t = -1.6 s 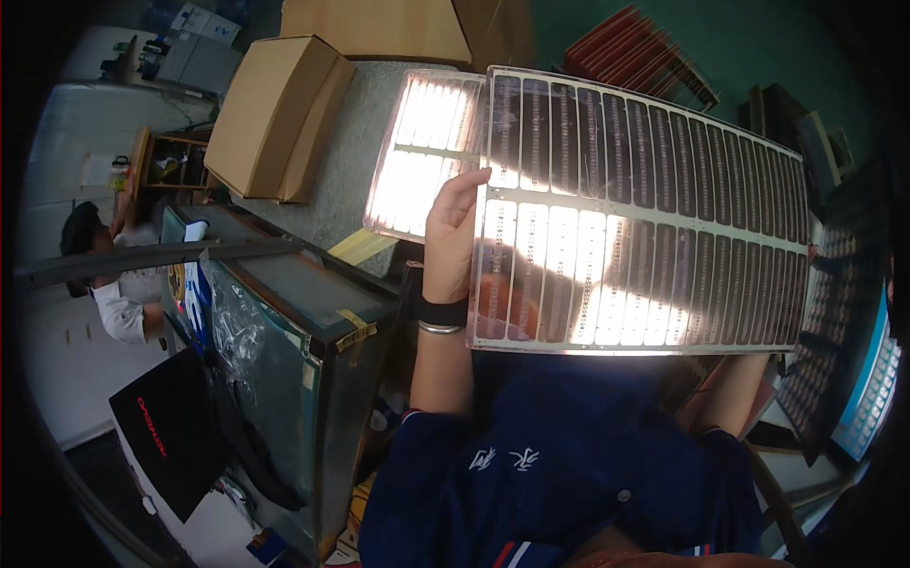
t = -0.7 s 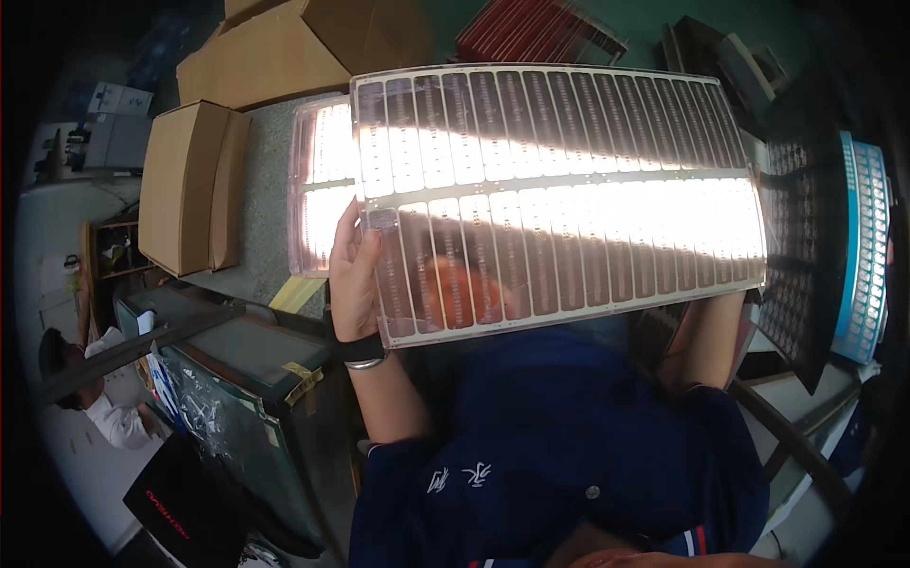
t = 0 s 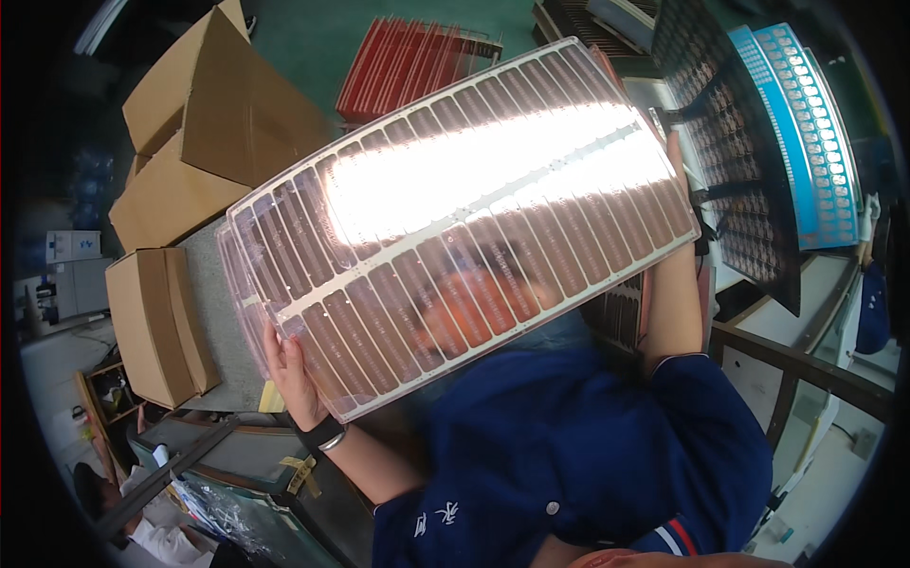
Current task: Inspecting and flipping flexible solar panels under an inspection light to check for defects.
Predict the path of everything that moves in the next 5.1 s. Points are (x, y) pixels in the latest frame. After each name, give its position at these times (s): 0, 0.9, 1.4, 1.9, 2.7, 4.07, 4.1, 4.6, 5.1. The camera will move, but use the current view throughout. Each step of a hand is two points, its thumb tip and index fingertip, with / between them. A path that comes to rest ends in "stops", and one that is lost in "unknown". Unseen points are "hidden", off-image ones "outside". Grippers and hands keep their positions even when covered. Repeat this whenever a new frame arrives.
copper-striped flexible panel: (469, 210) (360, 106) (459, 155) (488, 149) (475, 171) (436, 150) (438, 152) (453, 192) (457, 196)
white pen-like tool: hidden (635, 215) (655, 165) (655, 162) (647, 156) (667, 146) (671, 155) (687, 169) (681, 178)
left hand: (287, 339)/(273, 315) (354, 273)/(354, 239) (340, 260)/(357, 232) (371, 291)/(380, 261) (351, 292)/(360, 264) (338, 316)/(335, 296) (332, 313)/(331, 297) (283, 333)/(284, 327) (278, 336)/(278, 328)
right hand: (670, 135)/(638, 120) (612, 200)/(586, 171) (611, 139)/(587, 121) (615, 130)/(593, 117) (605, 124)/(575, 111) (644, 130)/(608, 112) (667, 124)/(628, 105) (661, 131)/(634, 115) (648, 142)/(626, 127)

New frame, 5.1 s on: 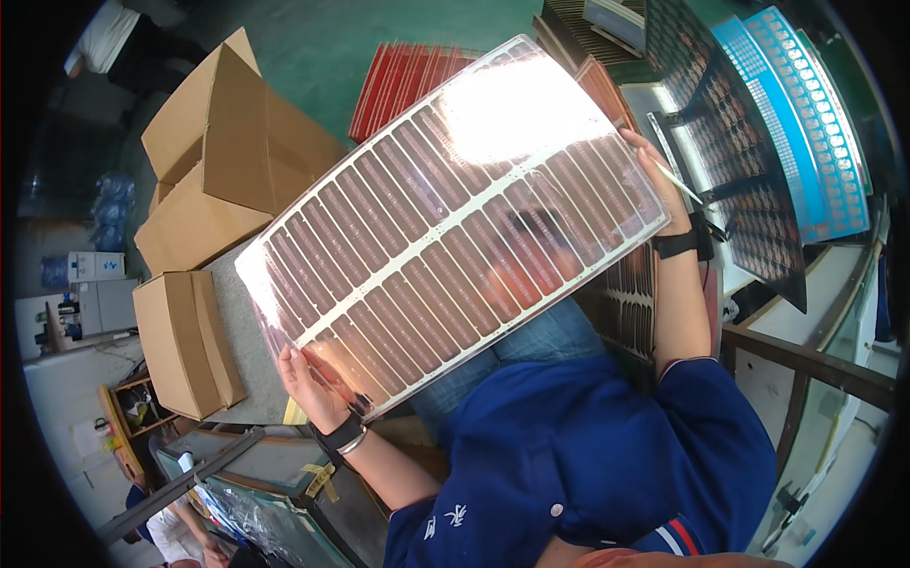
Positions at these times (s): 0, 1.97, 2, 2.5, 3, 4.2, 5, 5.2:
copper-striped flexible panel: (458, 217) (457, 243) (458, 242) (463, 235) (433, 250) (552, 106) (568, 147) (568, 147)
copper-striped flexible panel: (269, 319) (269, 319) (269, 319) (269, 319) (269, 319) (269, 319) (269, 319) (404, 254)
white pen-like tool: (678, 182) hidden hidden (682, 179) (680, 188) (727, 187) (591, 202) (543, 258)
left hand: (299, 352)/(299, 345) (324, 359)/(312, 334) (324, 359)/(312, 336) (317, 353)/(312, 338) (313, 350)/(307, 334) (312, 350)/(300, 339) (305, 353)/(286, 349) (298, 354)/(279, 348)
right hand: (642, 148)/(621, 135) (661, 143)/(641, 139) (659, 143)/(638, 139) (657, 142)/(627, 131) (649, 167)/(634, 144) (705, 131)/(714, 98) (578, 175)/(572, 159) (529, 235)/(518, 220)

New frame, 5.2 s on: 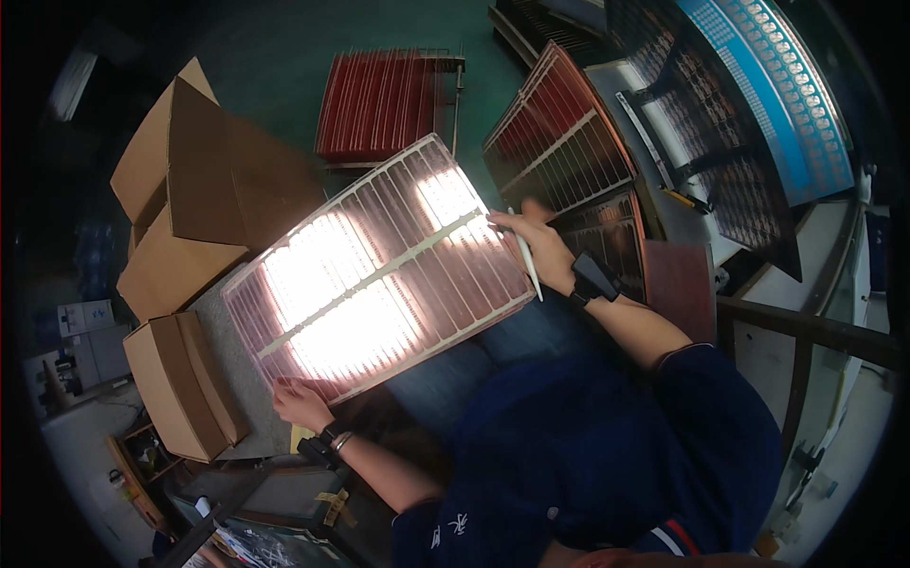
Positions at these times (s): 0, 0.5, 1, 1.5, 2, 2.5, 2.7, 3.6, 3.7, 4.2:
copper-striped flexible panel: (384, 270) (387, 274) (396, 286) (413, 264) (416, 259) (391, 263) (392, 263) (423, 249) (420, 251) (422, 341)
white pen-like tool: (526, 256) (547, 231) (575, 214) (629, 159) (650, 160) (654, 170) (657, 172) (667, 178) (666, 178) hidden
left hand: (293, 382)/(274, 379) (285, 383)/(274, 385) (286, 386)/(284, 386) (292, 360)/(300, 356) (296, 347)/(306, 337) (289, 365)/(299, 356) (288, 368)/(298, 361) (274, 380)/(276, 366) (273, 381)/(275, 367) (273, 380)/(264, 372)
right hand: (509, 235)/(496, 220) (523, 209)/(517, 190) (535, 205)/(514, 199) (589, 150)/(572, 147) (619, 149)/(610, 142) (624, 152)/(613, 141) (626, 151)/(614, 138) (633, 148)/(609, 133) (633, 147)/(610, 133) (653, 104)/(633, 87)

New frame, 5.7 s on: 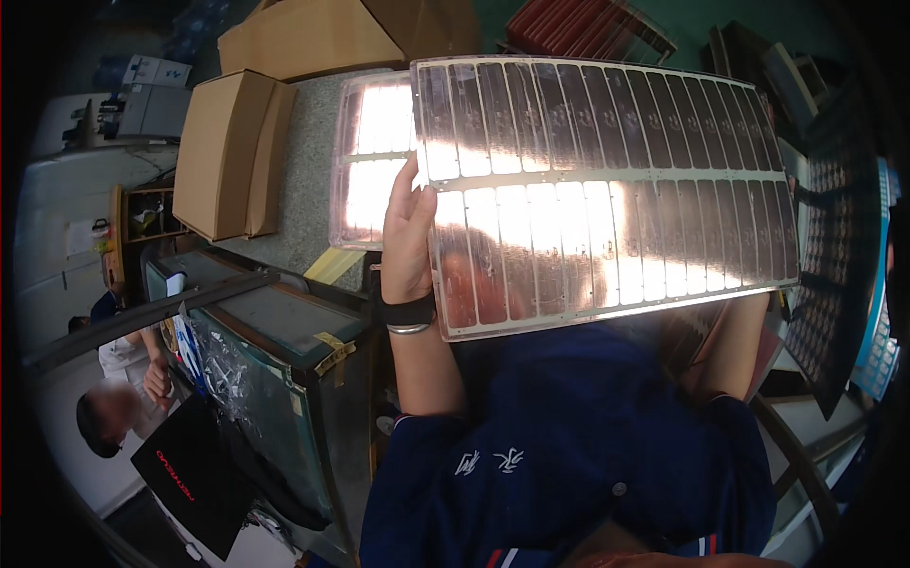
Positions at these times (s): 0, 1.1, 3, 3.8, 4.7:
copper-striped flexible panel: (604, 176) (613, 174) (609, 180) (661, 52) (709, 167)
white pen-like tool: hidden hidden hidden (826, 277) (737, 181)
left hand: (431, 189)/(422, 160) (387, 204)/(376, 172) (387, 210)/(364, 196) (309, 198)/(310, 149) (365, 218)/(351, 206)

